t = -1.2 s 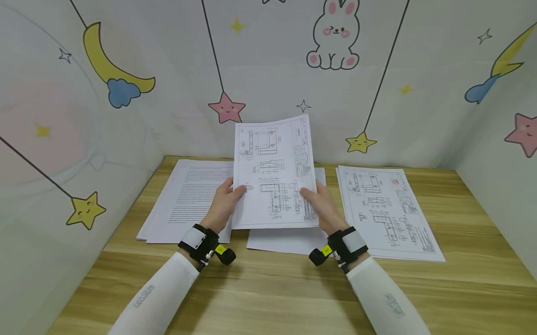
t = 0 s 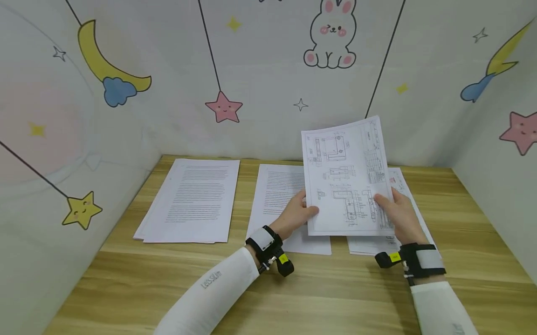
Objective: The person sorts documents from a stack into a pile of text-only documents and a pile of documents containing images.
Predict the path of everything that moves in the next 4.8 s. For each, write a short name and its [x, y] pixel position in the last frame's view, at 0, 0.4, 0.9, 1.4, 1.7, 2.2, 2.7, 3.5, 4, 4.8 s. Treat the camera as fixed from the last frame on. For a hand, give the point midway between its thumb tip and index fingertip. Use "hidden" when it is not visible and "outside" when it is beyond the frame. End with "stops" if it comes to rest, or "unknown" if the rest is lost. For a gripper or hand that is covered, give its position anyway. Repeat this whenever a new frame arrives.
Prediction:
technical drawing sheet: [347, 179] [367, 189] [380, 200] [383, 206] stops
left hand: [313, 200] [330, 209] [344, 218] [348, 224] [345, 224] [338, 212] [300, 193] [239, 187] [203, 186] [178, 195]
right hand: [371, 188] [391, 196] [405, 203] [408, 211] [408, 219] [389, 207] [350, 198] [296, 189] [264, 189] [228, 196]

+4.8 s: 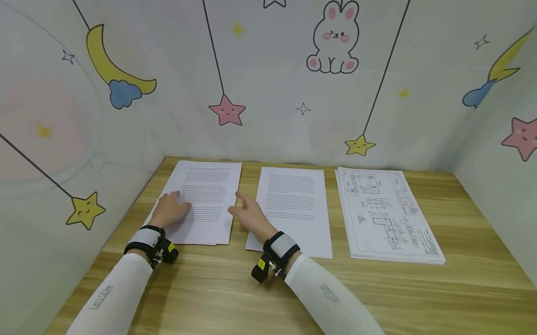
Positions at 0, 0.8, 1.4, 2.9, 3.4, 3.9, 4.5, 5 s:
text-only sheet: [201, 200] [208, 202] [212, 203] [246, 194] [266, 201] [293, 203] [300, 205] [299, 206]
left hand: [180, 197] [185, 200] [185, 197] [203, 190] [234, 190] [259, 193] [268, 199] [267, 206]
right hand: [230, 198] [239, 197] [240, 196] [259, 189] [283, 191] [309, 197] [324, 200] [321, 205]

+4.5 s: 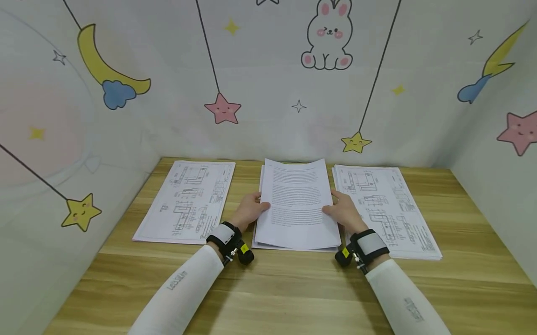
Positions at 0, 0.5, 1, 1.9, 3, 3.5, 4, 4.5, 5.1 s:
technical drawing sheet: [190, 199] [190, 199] [190, 199] [190, 199] [194, 200] [201, 201] [202, 202] [204, 201] [206, 200]
left hand: [264, 198] [263, 205] [258, 207] [206, 189] [184, 199] [190, 200] [179, 199] [180, 199] [187, 201]
right hand: [320, 198] [318, 203] [322, 207] [279, 189] [237, 200] [235, 200] [235, 199] [235, 201] [226, 200]

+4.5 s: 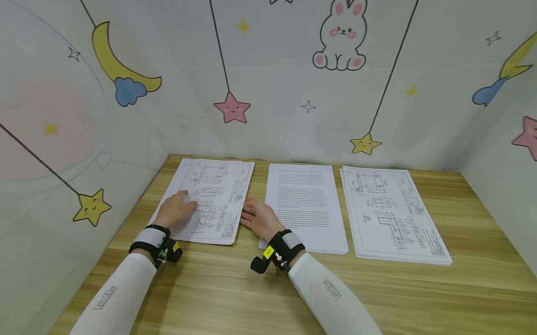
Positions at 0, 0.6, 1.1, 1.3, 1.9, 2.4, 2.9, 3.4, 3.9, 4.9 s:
technical drawing sheet: [211, 199] [214, 199] [218, 198] [220, 196] [229, 188] [254, 184] [279, 182] [304, 182] [331, 187] [389, 202]
left hand: [188, 196] [195, 198] [199, 199] [195, 194] [197, 186] [225, 184] [249, 185] [272, 188] [295, 194] [350, 217]
right hand: [243, 200] [234, 199] [234, 202] [239, 202] [254, 194] [279, 190] [303, 189] [328, 189] [354, 193] [414, 205]

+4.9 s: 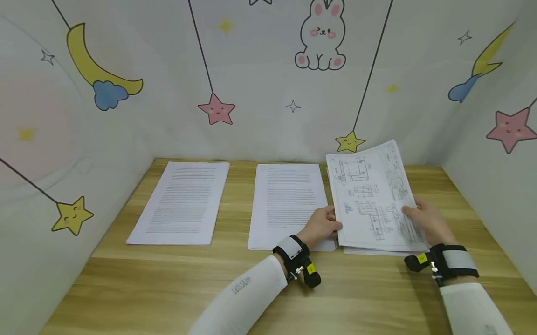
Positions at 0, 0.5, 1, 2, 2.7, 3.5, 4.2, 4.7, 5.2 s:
text-only sheet: [184, 200] [184, 200] [184, 200] [184, 200] [184, 200] [184, 200] [187, 201] [193, 203] [195, 203]
left hand: [337, 214] [337, 220] [333, 219] [237, 186] [190, 195] [172, 195] [178, 202] stops
right hand: [398, 200] [403, 203] [403, 211] [338, 183] [265, 190] [231, 198] [223, 203] [229, 200] [233, 200]

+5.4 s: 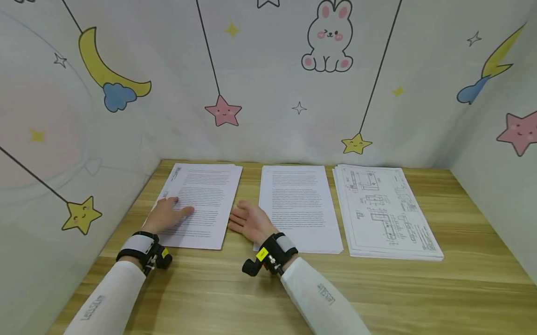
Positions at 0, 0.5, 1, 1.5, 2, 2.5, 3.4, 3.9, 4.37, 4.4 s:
text-only sheet: [202, 204] [206, 203] [217, 204] [221, 192] [240, 186] [278, 190] [297, 204] stops
left hand: [182, 203] [191, 205] [201, 207] [186, 192] [206, 190] [243, 192] [265, 206] [261, 212] stops
right hand: [236, 201] [232, 204] [229, 208] [238, 198] [261, 193] [300, 199] [321, 205] [322, 217] stops

